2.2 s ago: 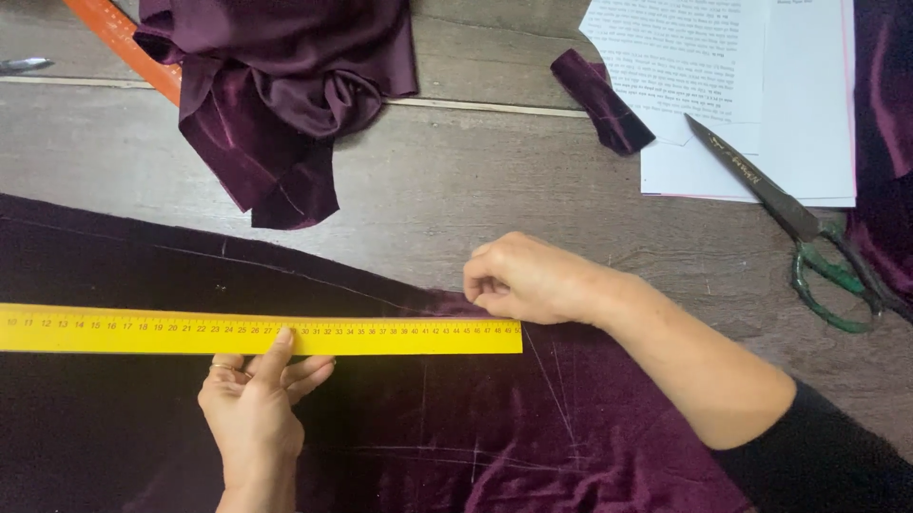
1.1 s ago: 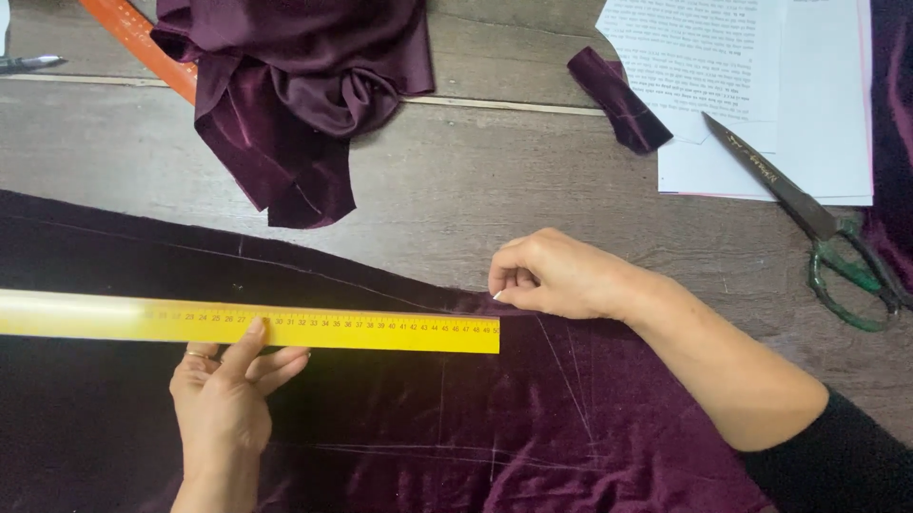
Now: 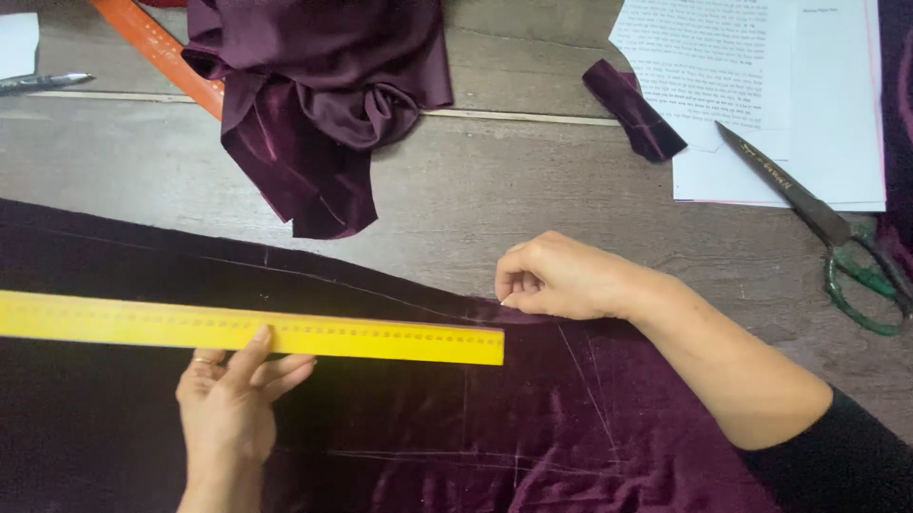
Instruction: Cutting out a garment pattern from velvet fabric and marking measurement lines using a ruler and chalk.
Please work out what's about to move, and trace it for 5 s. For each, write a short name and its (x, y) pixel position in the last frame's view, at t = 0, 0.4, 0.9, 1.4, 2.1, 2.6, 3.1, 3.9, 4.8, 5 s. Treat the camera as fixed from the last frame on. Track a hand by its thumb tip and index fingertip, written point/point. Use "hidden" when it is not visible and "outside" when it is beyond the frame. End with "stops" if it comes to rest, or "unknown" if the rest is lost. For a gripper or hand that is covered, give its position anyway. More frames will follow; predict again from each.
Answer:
yellow ruler: (233, 329) (205, 318) (205, 296) (207, 284) (184, 275) (188, 262) (192, 255) (194, 253) (119, 248) (118, 244)
white tailor's chalk: (504, 302) (480, 299) (472, 302) (471, 300) (469, 297) (463, 296) (426, 289) hidden (379, 270) (366, 267)
left hand: (268, 331)/(235, 338) (238, 317)/(210, 323) (237, 298)/(210, 309) (245, 286)/(217, 307) (223, 280)/(211, 278) (233, 270)/(226, 268) (237, 267)/(225, 271) (239, 265)/(229, 267) (153, 253)/(137, 258) (155, 250)/(143, 256)
right hand: (512, 303)/(510, 310) (484, 299)/(483, 303) (474, 302)/(476, 308) (470, 302)/(469, 311) (472, 298)/(472, 304) (465, 300)/(465, 306) (429, 292)/(428, 296) (460, 297)/(457, 309) (386, 270)/(383, 275) (372, 268)/(370, 274)

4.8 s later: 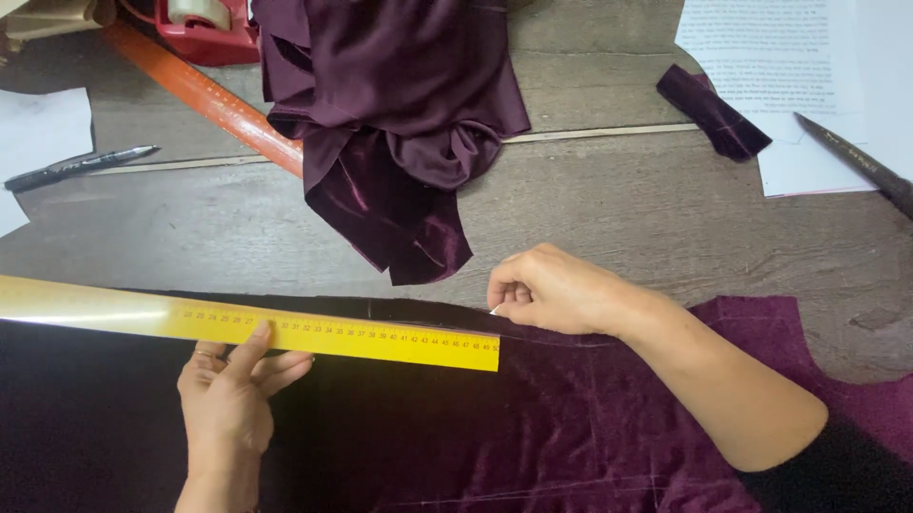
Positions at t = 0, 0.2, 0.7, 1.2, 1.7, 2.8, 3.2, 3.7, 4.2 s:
yellow ruler: (235, 326) (233, 322) (234, 321) (201, 342) (162, 337) (157, 329) (106, 357) (7, 453) (80, 410)
white tailor's chalk: (494, 311) (480, 309) (477, 311) (474, 313) hidden hidden (425, 298) (334, 418) (384, 375)
left hand: (269, 326)/(251, 332) (269, 322)/(255, 329) (272, 322)/(254, 331) (235, 339)/(211, 345) (192, 333)/(161, 352) (201, 328)/(173, 347) (135, 357)/(109, 372) (86, 432)/(65, 443) outside
right hand: (502, 310)/(499, 315) (487, 309)/(485, 316) (433, 306)/(431, 317) (487, 311)/(481, 320) (444, 306)/(441, 311) (395, 303)/(397, 315) (430, 303)/(419, 294) (346, 410)/(340, 407) (394, 378)/(394, 373)

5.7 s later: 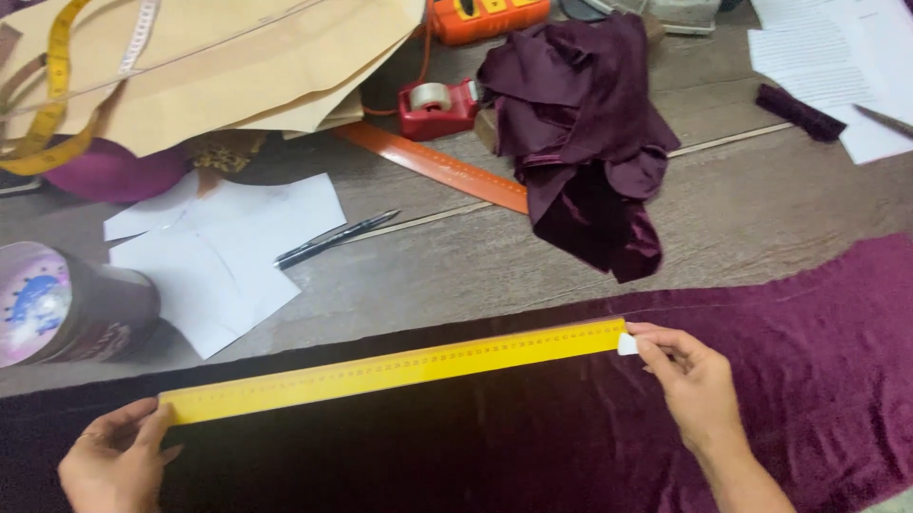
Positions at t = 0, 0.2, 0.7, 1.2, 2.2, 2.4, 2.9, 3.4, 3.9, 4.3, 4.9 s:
yellow ruler: (397, 370) (399, 373) (413, 371) (411, 371) (384, 376) (393, 378) (364, 391) (352, 400) stops
white tailor's chalk: (628, 343) (625, 344) (624, 347) (623, 346) (624, 343) (529, 319) (181, 373) (190, 380) (199, 386) (209, 384) (212, 382)
left hand: (164, 404)/(156, 407) (154, 408)/(150, 416) (156, 415)/(154, 419) (157, 414)/(156, 420) (226, 407)/(188, 413) (246, 409)/(181, 422) (279, 406)/(170, 416) (277, 405)/(165, 403) (276, 404)/(171, 395) (274, 404)/(172, 401) (272, 404)/(181, 400)
right hand: (639, 344)/(632, 338) (637, 344)/(632, 340) (636, 347)/(630, 340) (637, 345)/(630, 340) (639, 343)/(631, 338) (538, 316)/(534, 310) (184, 366)/(184, 368) (177, 383)/(181, 388) (187, 384)/(184, 394) (202, 375)/(195, 396) (202, 372)/(197, 388)

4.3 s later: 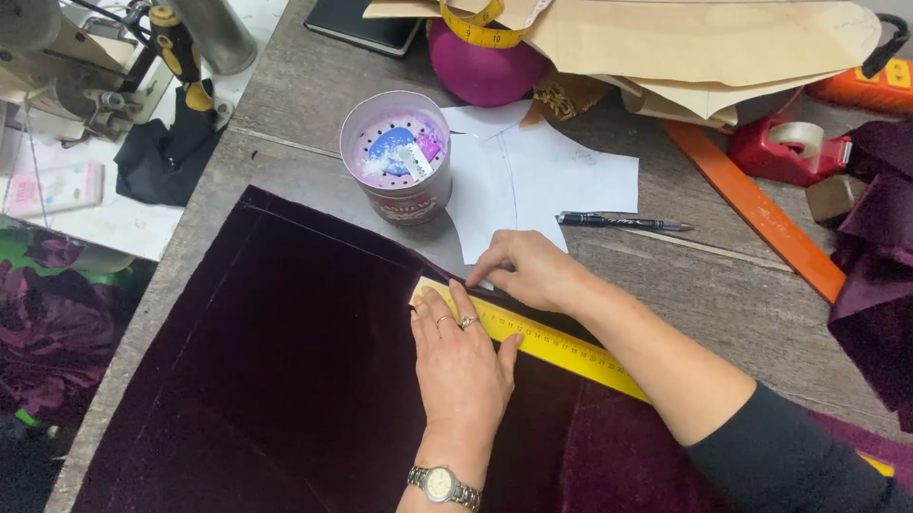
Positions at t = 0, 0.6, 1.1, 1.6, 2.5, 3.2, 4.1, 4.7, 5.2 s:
yellow ruler: (613, 372) (617, 372) (610, 372) (607, 370) (612, 371) (612, 370) (610, 366) (623, 367) (633, 369)
white tailor's chalk: (485, 285) (489, 284) (452, 268) (450, 264) (439, 266) (443, 259) (439, 257) (496, 278) (527, 291)
left hand: (519, 333)/(452, 282) (521, 332)/(456, 284) (523, 338)/(461, 292) (520, 338)/(459, 292) (539, 346)/(456, 303) (538, 345)/(456, 303) (538, 341)/(460, 304) (547, 341)/(466, 308) (557, 342)/(463, 301)
right hand: (486, 275)/(468, 287) (487, 272)/(472, 283) (457, 260)/(451, 255) (449, 251)/(444, 248) (441, 260)/(436, 261) (450, 262)/(441, 260) (448, 260)/(435, 257) (506, 283)/(490, 283) (540, 296)/(523, 293)

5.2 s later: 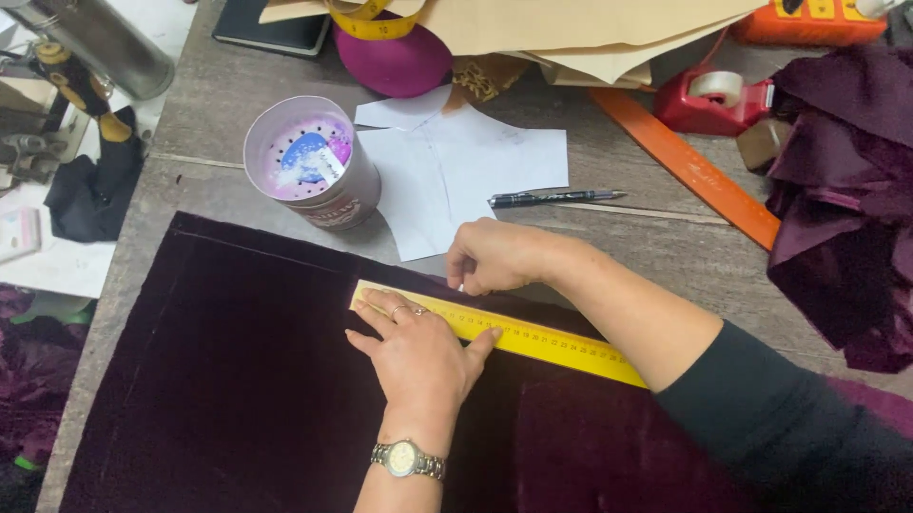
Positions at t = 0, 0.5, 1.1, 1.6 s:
yellow ruler: (573, 352) (585, 354) (589, 356) (591, 363)
white tailor's chalk: (461, 288) (562, 309) (577, 312) (600, 326)
left hand: (496, 335)/(400, 306) (500, 335)/(393, 300) (595, 395)/(560, 365) (692, 497)/(697, 390)
right hand: (473, 292)/(458, 290) (569, 311)/(552, 311) (592, 314)/(573, 317) (613, 327)/(597, 333)

